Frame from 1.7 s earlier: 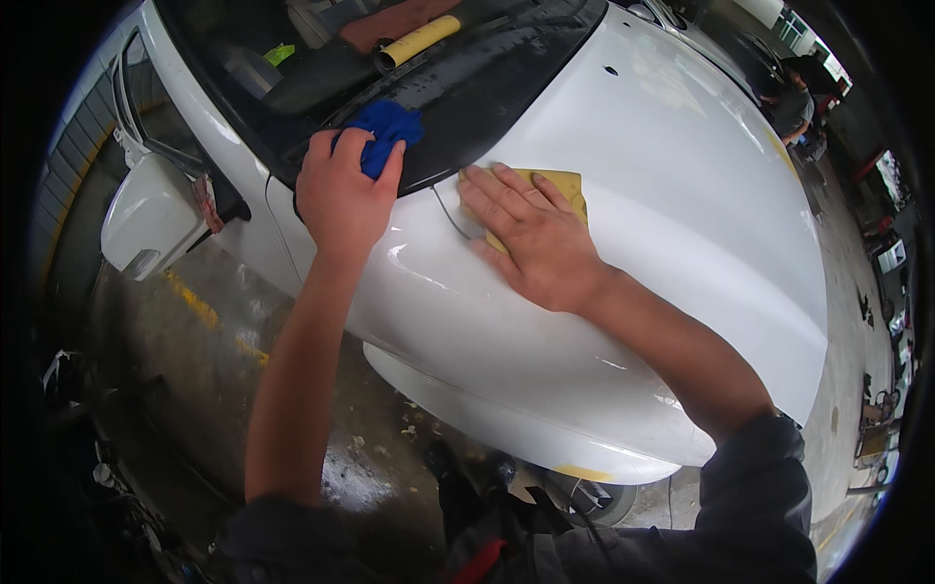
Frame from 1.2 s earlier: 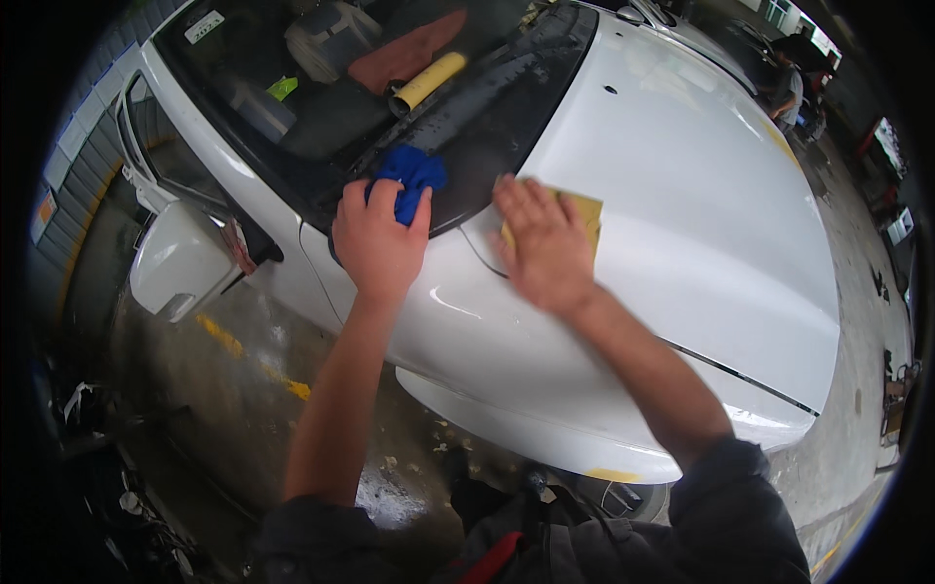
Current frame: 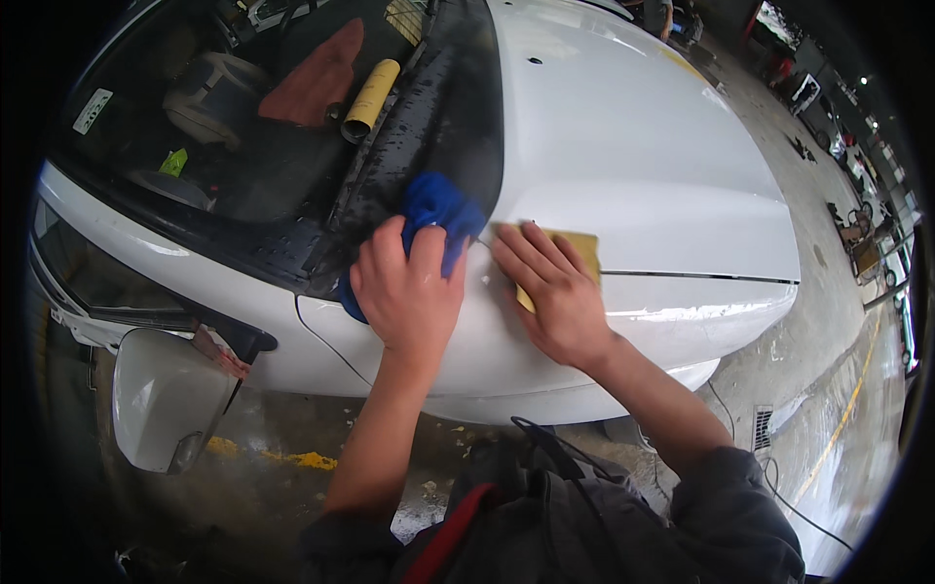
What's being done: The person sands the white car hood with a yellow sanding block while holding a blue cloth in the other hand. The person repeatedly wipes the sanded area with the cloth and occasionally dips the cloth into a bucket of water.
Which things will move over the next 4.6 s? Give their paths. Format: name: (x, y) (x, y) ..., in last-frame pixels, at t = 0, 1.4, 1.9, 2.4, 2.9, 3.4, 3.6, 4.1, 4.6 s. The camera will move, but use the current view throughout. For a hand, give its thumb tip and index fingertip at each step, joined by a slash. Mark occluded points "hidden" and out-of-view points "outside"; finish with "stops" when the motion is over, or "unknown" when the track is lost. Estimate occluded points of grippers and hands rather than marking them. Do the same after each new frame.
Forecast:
blue cloth: (438, 216) (468, 200) (483, 200) (488, 183) (478, 172) (473, 168) (469, 170) (482, 174) (501, 185)
yellow sandpaper sheet: (558, 263) (570, 232) (549, 290) (569, 233) (561, 232) (593, 180) (555, 240) (564, 241) (578, 261)
left hand: (455, 241)/(433, 234) (481, 219)/(455, 188) (479, 198)/(465, 191) (494, 185)/(475, 181) (482, 172)/(461, 168) (481, 168)/(458, 164) (478, 167)/(455, 163) (486, 178)/(474, 155) (505, 187)/(486, 175)
right hand: (513, 298)/(499, 245) (519, 256)/(526, 205) (507, 318)/(502, 270) (514, 254)/(522, 206) (520, 249)/(519, 206) (559, 187)/(555, 158) (517, 268)/(503, 222) (535, 273)/(525, 225) (535, 286)/(536, 238)

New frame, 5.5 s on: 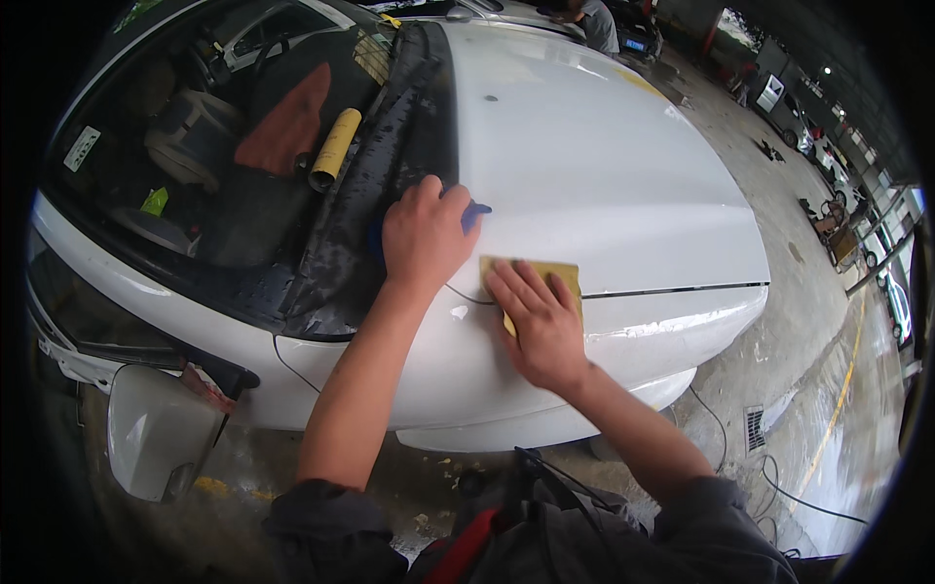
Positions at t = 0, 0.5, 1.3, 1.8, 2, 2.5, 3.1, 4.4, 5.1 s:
blue cloth: (469, 218) (463, 210) (466, 208) (450, 205) (457, 202) (462, 204) (455, 205) (458, 207) (472, 202)
yellow sandpaper sheet: (536, 289) (527, 277) (541, 268) (538, 204) (590, 207) (484, 306) (479, 289) (486, 310) (471, 272)
right hand: (499, 312)/(492, 269) (488, 308)/(481, 262) (509, 303)/(501, 262) (555, 202)/(548, 225) (631, 183)/(578, 196) (487, 356)/(481, 297) (483, 340)/(486, 275) (494, 340)/(490, 279) (492, 315)/(477, 255)

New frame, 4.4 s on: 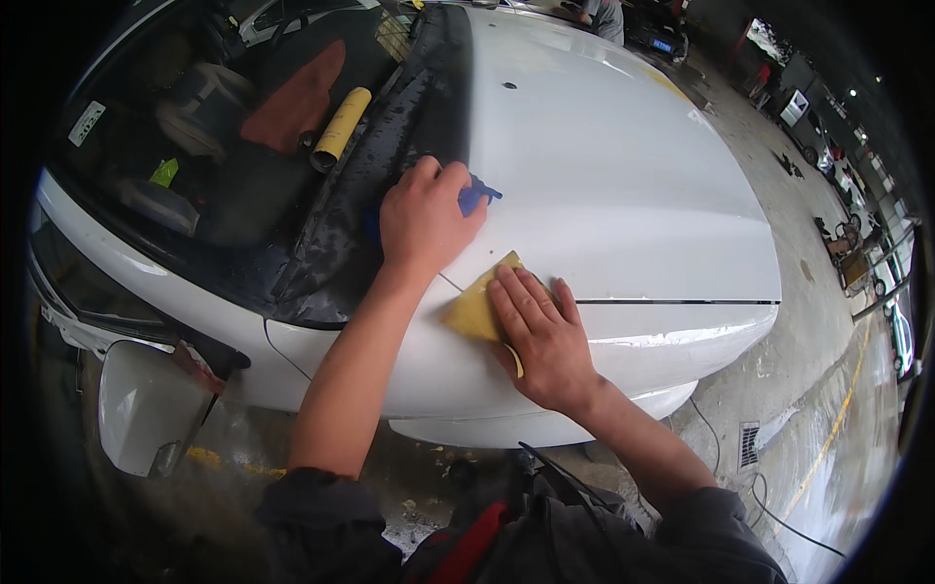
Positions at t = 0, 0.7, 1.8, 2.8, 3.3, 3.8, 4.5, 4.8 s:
yellow sandpaper sheet: (491, 307) (478, 266) (497, 308) (488, 274) (495, 294) (479, 271) (489, 306) (492, 309)
left hand: (480, 200)/(464, 191) (486, 195)/(473, 187) (482, 182)/(466, 175) (479, 185)/(463, 170) (483, 201)/(470, 200) (488, 198)/(472, 198) (491, 190)/(475, 189) (492, 193)/(477, 191)
right hand: (496, 339)/(497, 275) (496, 313)/(486, 249) (505, 330)/(504, 273) (499, 305)/(497, 251) (508, 323)/(506, 269) (501, 303)/(495, 247) (510, 326)/(499, 267) (511, 341)/(500, 278)

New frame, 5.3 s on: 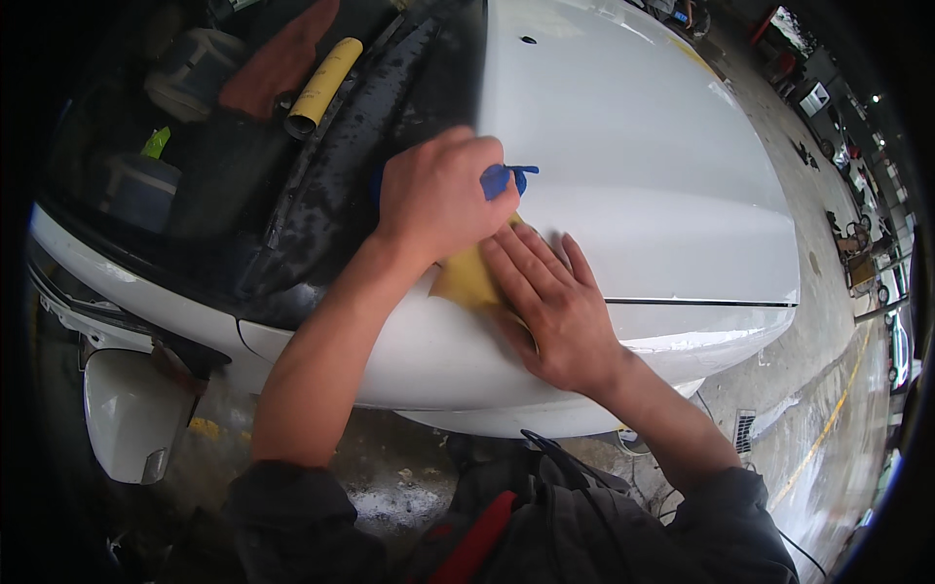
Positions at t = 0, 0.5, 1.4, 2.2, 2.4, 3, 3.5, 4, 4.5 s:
blue cloth: (497, 180) (506, 180) (516, 178) (505, 164) (492, 162) (481, 153) stops
yellow sandpaper sheet: (479, 276) (474, 273) (476, 278) (492, 289) (490, 280) (497, 264) (486, 235) (488, 257) (473, 297)
left hand: (499, 176)/(480, 172) (504, 175)/(487, 171) (514, 179)/(495, 174) (507, 167)/(484, 172) (507, 164)/(483, 169) (497, 150)/(476, 151) (498, 141)/(477, 144) stops
right hand: (507, 320)/(495, 249) (506, 318)/(495, 248) (516, 318)/(499, 240) (514, 332)/(498, 256) (513, 335)/(500, 264) (522, 315)/(509, 245) (512, 284)/(502, 215) (511, 297)/(503, 228) (486, 331)/(495, 254)

